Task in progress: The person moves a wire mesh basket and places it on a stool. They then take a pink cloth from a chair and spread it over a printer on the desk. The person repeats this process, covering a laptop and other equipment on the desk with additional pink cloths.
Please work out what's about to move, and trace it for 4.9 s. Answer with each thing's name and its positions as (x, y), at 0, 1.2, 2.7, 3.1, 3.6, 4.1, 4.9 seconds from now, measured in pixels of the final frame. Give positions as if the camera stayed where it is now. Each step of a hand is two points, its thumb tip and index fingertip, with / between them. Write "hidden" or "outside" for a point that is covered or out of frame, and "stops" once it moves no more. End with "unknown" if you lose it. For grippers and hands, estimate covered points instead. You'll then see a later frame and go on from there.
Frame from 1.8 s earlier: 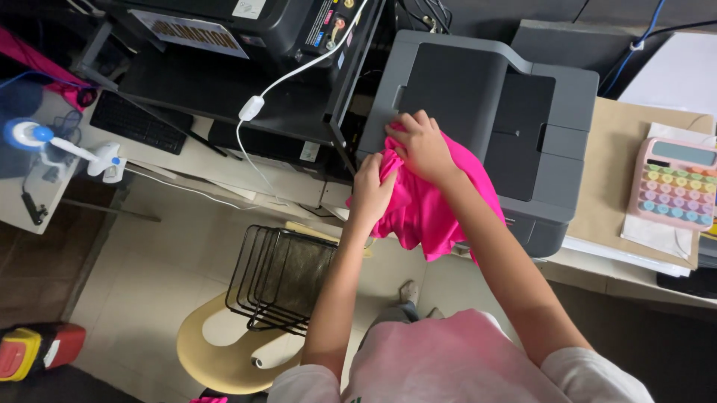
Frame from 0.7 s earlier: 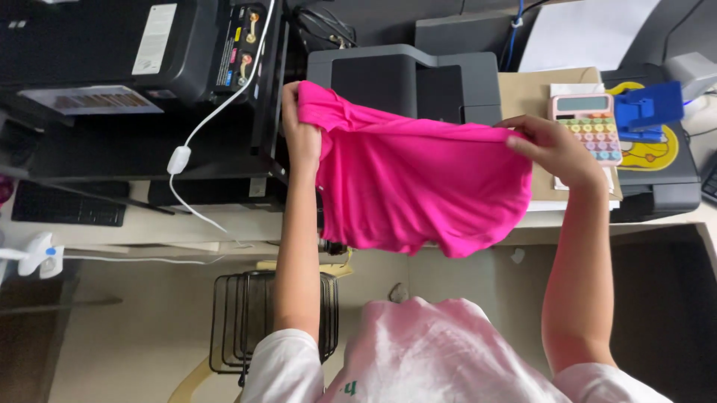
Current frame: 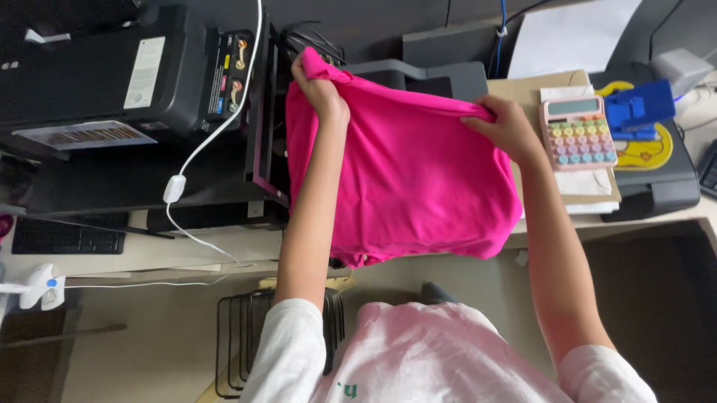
bright pink cloth: (401, 170) (394, 151) (384, 147) (395, 153) (402, 148) (413, 149) (423, 151)
left hand: (309, 54)/(308, 48) (324, 65)/(305, 49) (303, 95)/(275, 84) (304, 141)/(288, 145) (416, 77)/(404, 47) (438, 53)/(427, 25) (421, 56)/(408, 47)
right hand: (469, 121)/(470, 107) (370, 45)/(371, 43) (304, 78)/(295, 58) (295, 116)/(280, 104) (441, 61)/(444, 47) (454, 51)/(437, 70) (523, 72)/(521, 75)

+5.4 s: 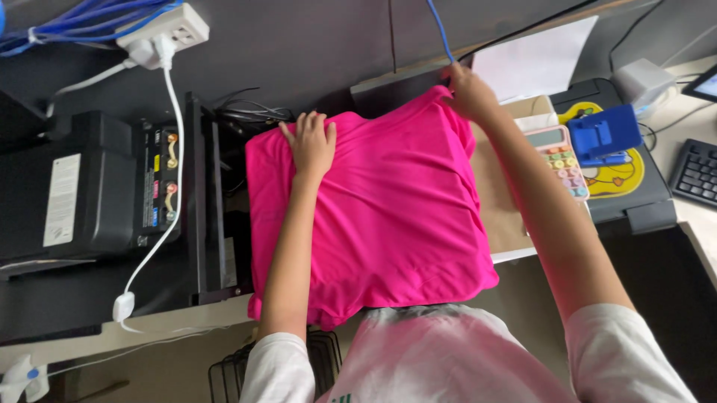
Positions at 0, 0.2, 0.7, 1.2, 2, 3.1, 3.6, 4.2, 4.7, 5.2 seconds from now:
left hand: (332, 124)/(322, 117) (353, 124)/(349, 111) (463, 139)/(455, 138) (458, 119)/(451, 105) (464, 137)/(452, 139) (456, 136)/(449, 138) (457, 138)/(449, 137) (456, 133)/(449, 129) (465, 128)/(461, 115) (484, 145)/(461, 119)
right hand: (445, 90)/(451, 74) (439, 122)/(444, 101) (451, 186)/(468, 156) (482, 233)/(488, 230) (485, 239)/(484, 242) (461, 246)/(487, 257) (462, 249)/(486, 258) (498, 256)/(499, 264) (495, 264)/(484, 273) (506, 253)/(477, 248)

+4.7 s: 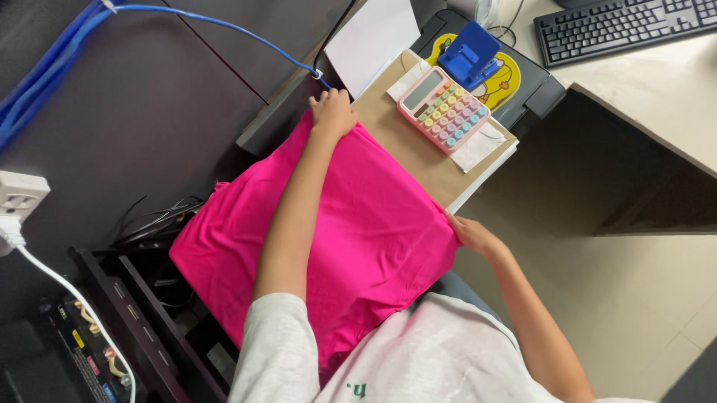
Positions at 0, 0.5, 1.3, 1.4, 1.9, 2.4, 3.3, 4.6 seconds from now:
left hand: (353, 110)/(343, 100) (379, 115)/(347, 103) (380, 122)/(348, 109) (380, 122)/(349, 108) (377, 121)/(349, 110) (370, 116)/(345, 111) (340, 104)/(341, 105) (350, 127)/(338, 123)
right hand: (446, 213)/(443, 224) (449, 197)/(425, 207) (466, 194)/(435, 192) (466, 194)/(432, 193) (464, 194)/(432, 194) (461, 198)/(432, 202) (449, 218)/(433, 210) (440, 194)/(435, 214)

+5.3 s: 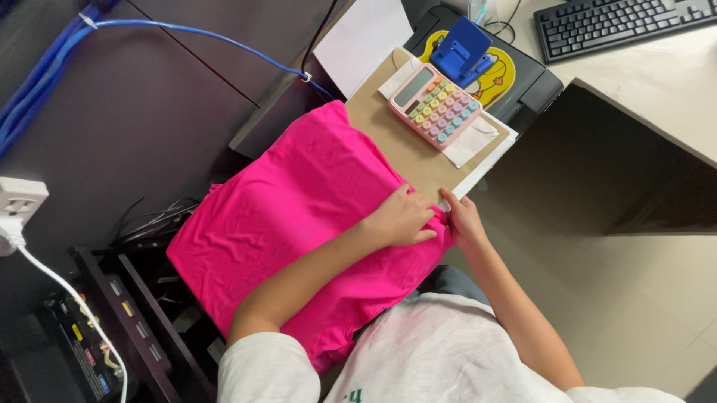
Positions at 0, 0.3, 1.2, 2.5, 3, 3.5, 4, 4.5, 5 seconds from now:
left hand: (431, 236)/(422, 215) (429, 239)/(419, 220) (388, 168)/(381, 169) (358, 133)/(333, 131) (388, 168)/(377, 168) (370, 154)/(351, 140) (407, 196)/(395, 171) (402, 169)/(383, 165) (361, 146)/(349, 124)
right hand: (446, 190)/(441, 191) (450, 180)/(446, 182) (457, 179)/(449, 180) (459, 172)/(445, 170) stops

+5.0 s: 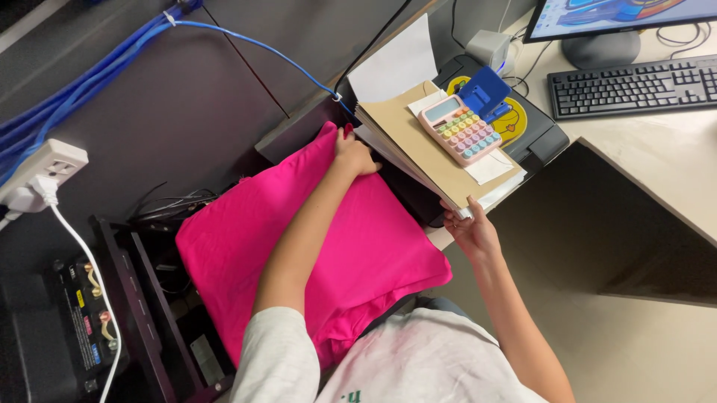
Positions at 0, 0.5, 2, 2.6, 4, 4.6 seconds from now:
bright pink cloth: (314, 244) (315, 244) (293, 261) (298, 279) (293, 262) (308, 253)
paper stack with brown envelope and calculator: (440, 149) (439, 150) (426, 156) stops
left hand: (380, 165)/(372, 144) (372, 163)/(365, 157) (292, 251)/(284, 236) (335, 364)/(329, 360) (217, 237)/(190, 224) (198, 224)/(183, 220)
right hand: (472, 197)/(455, 194) (468, 200)/(452, 197) (368, 300)/(357, 281) (395, 322)/(393, 319) (237, 219)/(220, 202) (221, 195)/(229, 186)

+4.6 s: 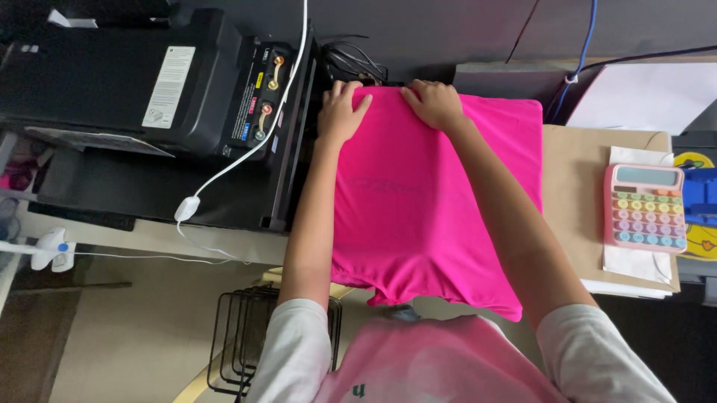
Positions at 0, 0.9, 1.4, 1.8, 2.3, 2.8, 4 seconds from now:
bright pink cloth: (431, 196) (424, 197) (419, 195) (420, 195) (420, 206) (410, 221) (398, 263)
left hand: (370, 99)/(360, 86) (400, 122)/(386, 93) (390, 97)/(381, 82) (389, 99)/(380, 77) (372, 232)/(350, 201) (357, 249)/(330, 221) (299, 390)/(294, 375)
right hand: (403, 91)/(411, 89) (473, 108)/(490, 92) (483, 103)/(494, 103) (475, 114)/(493, 89) (401, 262)/(405, 219) (399, 266)/(406, 227) (315, 364)/(306, 345)

